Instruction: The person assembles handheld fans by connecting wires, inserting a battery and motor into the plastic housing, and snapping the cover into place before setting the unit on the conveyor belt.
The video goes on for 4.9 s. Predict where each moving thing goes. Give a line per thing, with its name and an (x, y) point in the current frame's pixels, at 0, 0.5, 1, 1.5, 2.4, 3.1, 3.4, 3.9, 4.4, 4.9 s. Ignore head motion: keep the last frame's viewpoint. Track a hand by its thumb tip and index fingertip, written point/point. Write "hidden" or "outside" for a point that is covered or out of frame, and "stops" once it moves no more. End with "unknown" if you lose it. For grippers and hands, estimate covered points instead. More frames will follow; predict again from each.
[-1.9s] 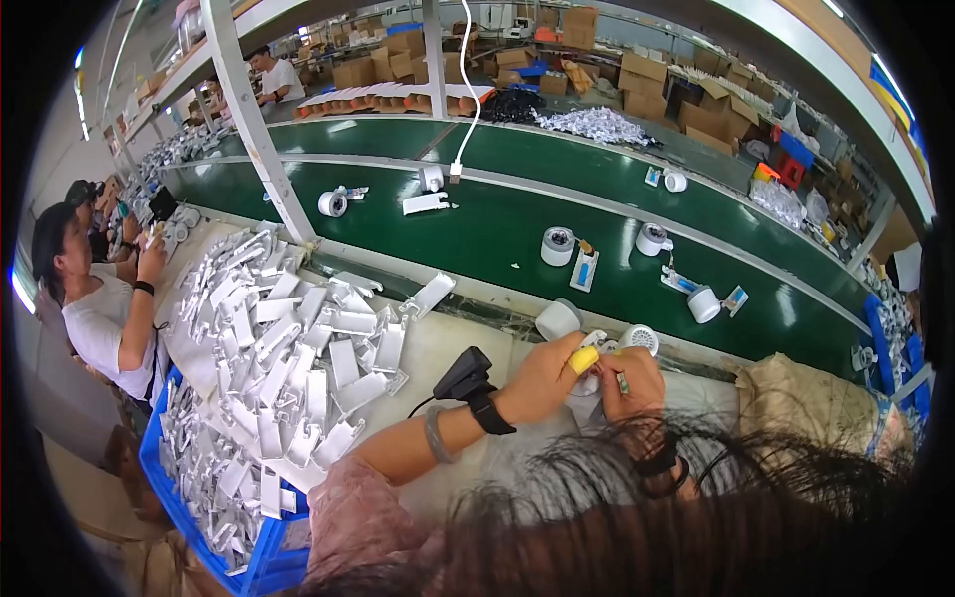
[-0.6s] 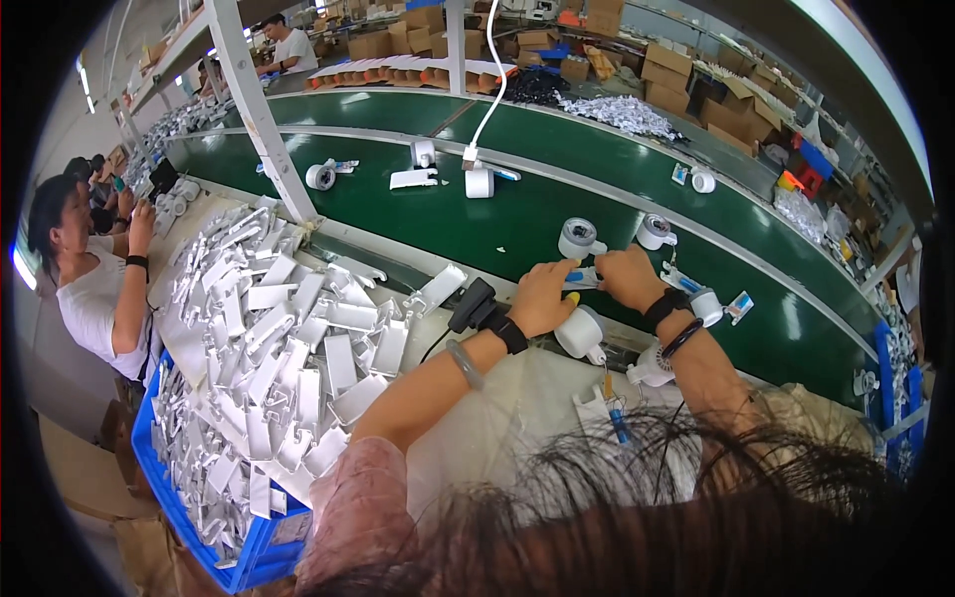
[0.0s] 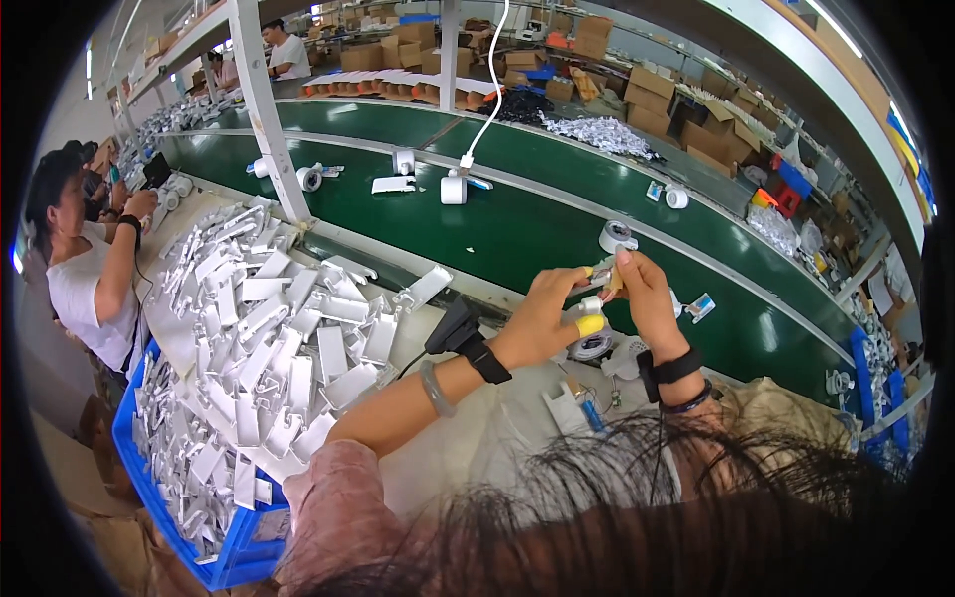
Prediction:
white handheld fan with blue battery: (607, 261) (609, 386) (576, 387) (572, 347) (588, 367) (590, 370) (591, 371) (589, 363) (566, 358) (559, 373)
left hand: (590, 332)/(588, 273) (601, 376)/(614, 340) (575, 367)/(584, 340) (580, 326)/(587, 326) (583, 376)/(594, 342) (591, 378)/(599, 346) (587, 374)/(598, 343) (584, 360)/(589, 345) (562, 321)/(579, 330) (569, 341)/(580, 347)
right hand: (623, 252)/(608, 269) (647, 331)/(624, 351) (580, 402)/(574, 402) (614, 355)/(626, 358) (598, 372)/(602, 367) (597, 373)/(606, 366) (597, 373)/(606, 367) (601, 366)/(605, 358) (602, 359)/(609, 337) (580, 373)/(583, 365)

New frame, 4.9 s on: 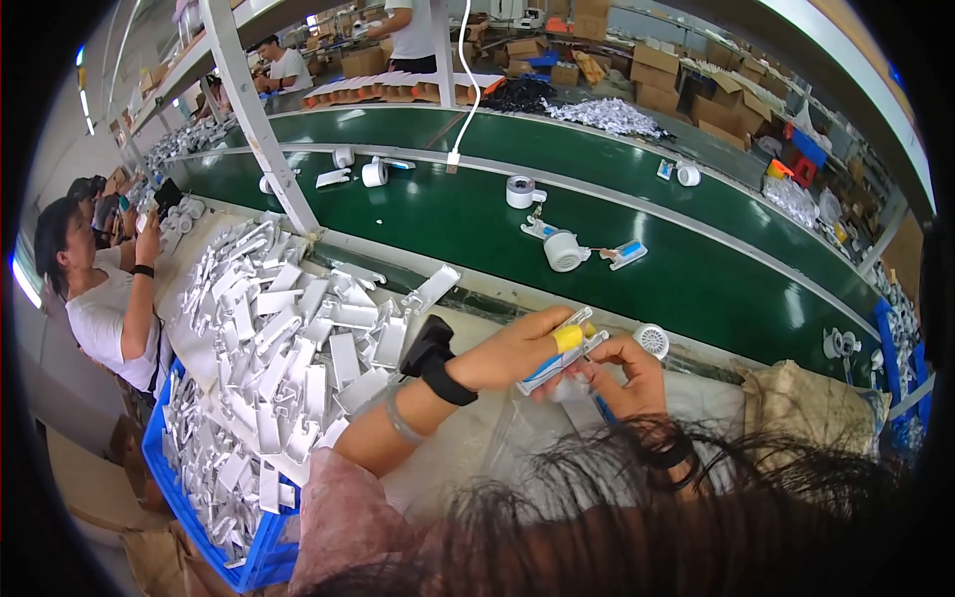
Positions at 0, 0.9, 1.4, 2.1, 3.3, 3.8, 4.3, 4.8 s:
white handheld fan with blue battery: (567, 367) (470, 441) stops
white handheld fan with blue battery: (530, 209) (497, 201) (558, 218) (589, 351) (583, 341) (593, 353) (594, 352) (599, 347)
left hand: (575, 333)/(589, 338) (518, 213)/(508, 212) (555, 191)/(557, 194) (569, 364)/(602, 313) (581, 345)/(592, 325) (590, 359)/(604, 325) (593, 367)/(603, 334) (602, 364)/(608, 339)
right hand: (590, 366)/(592, 357) (563, 395)/(562, 387) (612, 352)/(613, 342) (587, 380)/(577, 369) (611, 353)/(617, 344) (610, 361)/(612, 352) (612, 361)/(614, 355) (613, 362)/(619, 355)

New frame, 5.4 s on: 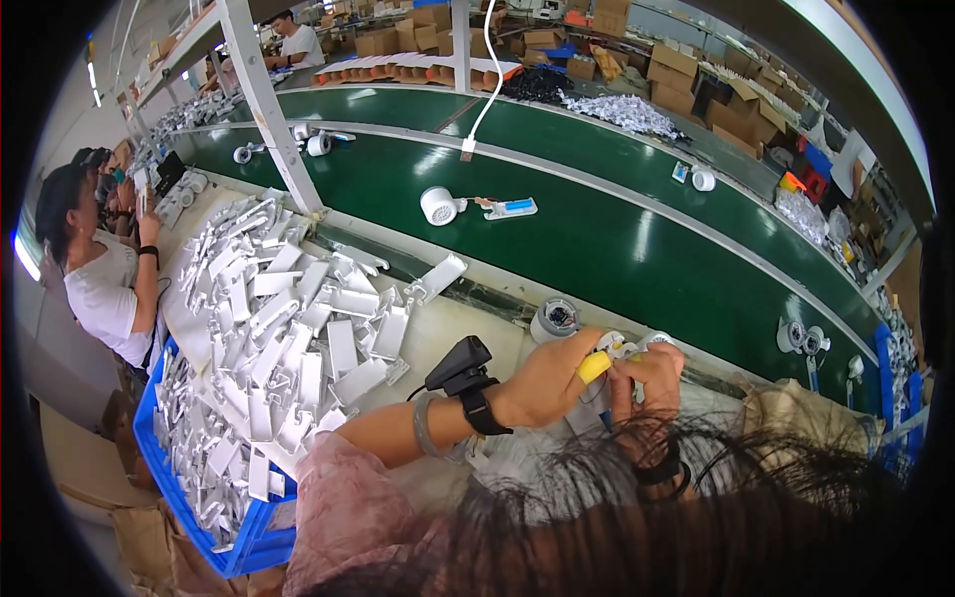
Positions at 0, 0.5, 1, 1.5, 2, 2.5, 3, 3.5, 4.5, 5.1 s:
white handheld fan with blue battery: (610, 363) (694, 314) (558, 237) stops
white handheld fan with blue battery: (473, 207) (473, 207) (469, 203) (616, 241) (638, 348) (609, 337) (606, 350) (619, 347) (627, 363) (626, 368)
left hand: (599, 364)/(603, 347) (519, 244)/(526, 232) (475, 223)/(476, 203) (567, 233)/(567, 225) (626, 320)/(634, 307) (564, 267)/(608, 298) (580, 319)/(591, 323) (594, 321)/(604, 321) (610, 365)/(634, 323) (612, 361)/(634, 317)
right hand: (615, 371)/(618, 369) (707, 310)/(707, 301) (681, 329)/(687, 310) (636, 344)/(638, 324) (589, 364)/(584, 353) (610, 370)/(615, 368) (618, 366)/(617, 355) (640, 348)/(644, 344) (634, 361)/(635, 359) (630, 359)/(632, 358)

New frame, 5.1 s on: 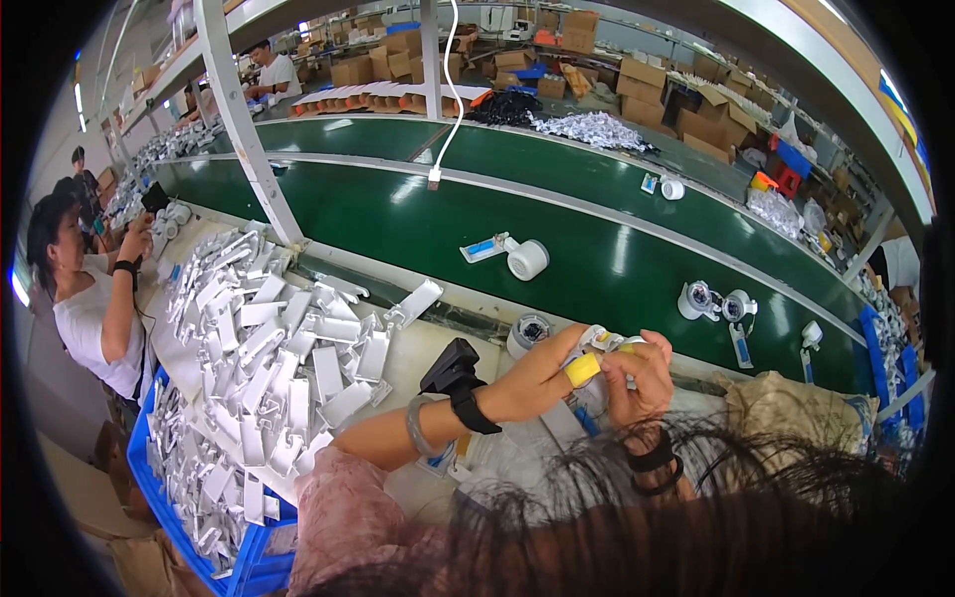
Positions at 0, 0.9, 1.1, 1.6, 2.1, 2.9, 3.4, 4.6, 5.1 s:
white handheld fan with blue battery: (591, 367) (582, 312) (563, 256) (517, 230) stops
white handheld fan with blue battery: (698, 301) (698, 301) (698, 301) (698, 301) (649, 282) (432, 337) (519, 314) (564, 337) (571, 352)
left hand: (587, 366)/(604, 322) (566, 273)/(580, 280) (551, 229)/(562, 233) (593, 349)/(613, 340) (595, 388)/(605, 392) (605, 368)/(599, 306) (571, 316)/(571, 304) (573, 347)/(585, 302) (577, 326)/(590, 331)
right hand: (604, 362)/(605, 361) (683, 322)/(688, 314) (704, 342)/(714, 328) (686, 316)/(695, 295) (677, 294)/(680, 287) (650, 313)/(635, 300) (599, 353)/(592, 334) (615, 353)/(622, 348) (613, 345)/(623, 343)

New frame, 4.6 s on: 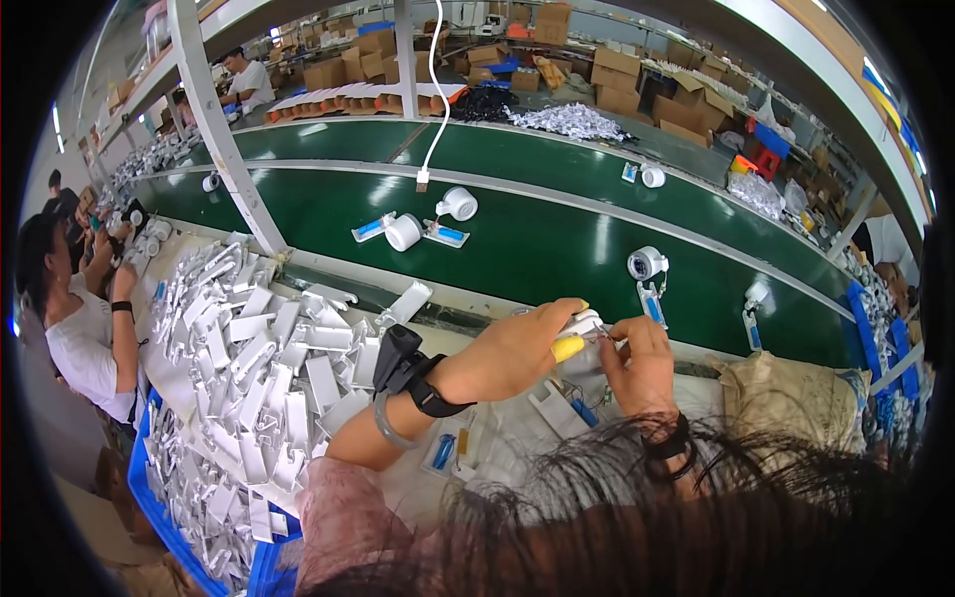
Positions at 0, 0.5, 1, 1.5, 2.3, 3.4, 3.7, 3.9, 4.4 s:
white handheld fan with blue battery: (582, 342) (581, 360) (574, 345) (588, 351) (585, 358) (591, 365) (589, 365) (588, 361) (538, 281)
left hand: (568, 341)/(578, 296) (570, 320)/(583, 324) (565, 336)/(579, 308) (578, 357)/(587, 314) (583, 359)/(598, 319) (589, 361)/(602, 321) (589, 354)/(599, 322) (585, 351)/(594, 326) (506, 243)/(521, 241)

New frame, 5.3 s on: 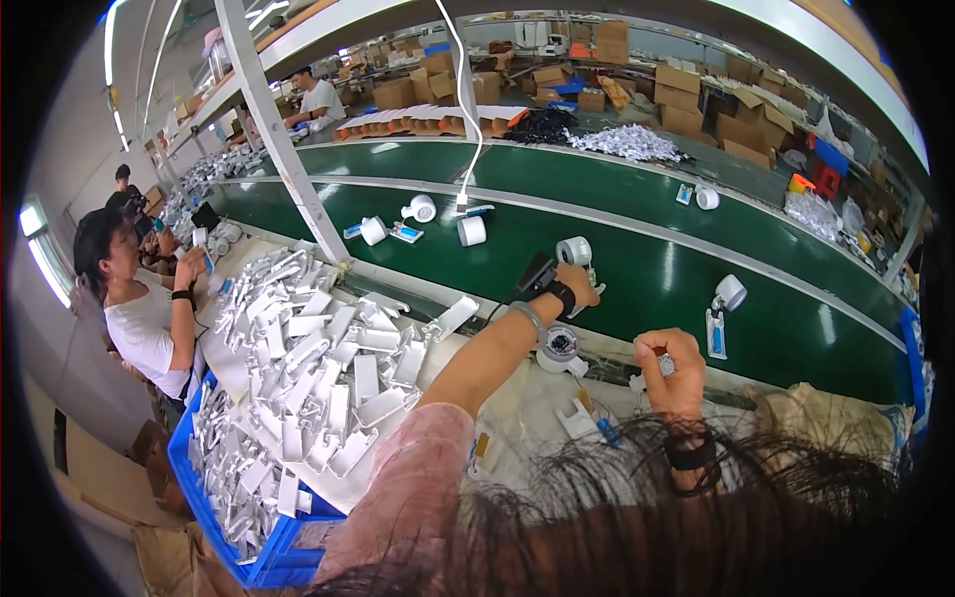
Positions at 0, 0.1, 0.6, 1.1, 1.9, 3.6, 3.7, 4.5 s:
white handheld fan with blue battery: (579, 269) (578, 266) (610, 286) (597, 400) (617, 375) (604, 366) stops
left hand: (598, 299)/(578, 294) (600, 290)/(589, 286) (615, 293)/(622, 276) (588, 398)/(606, 404) (604, 358)/(628, 326) (611, 370)/(626, 341) stops
right hand: (643, 348)/(645, 347) (646, 347)/(648, 346) (651, 342)/(663, 316) (623, 390)/(624, 379) (631, 395)/(610, 377) (634, 365)/(636, 362) stops

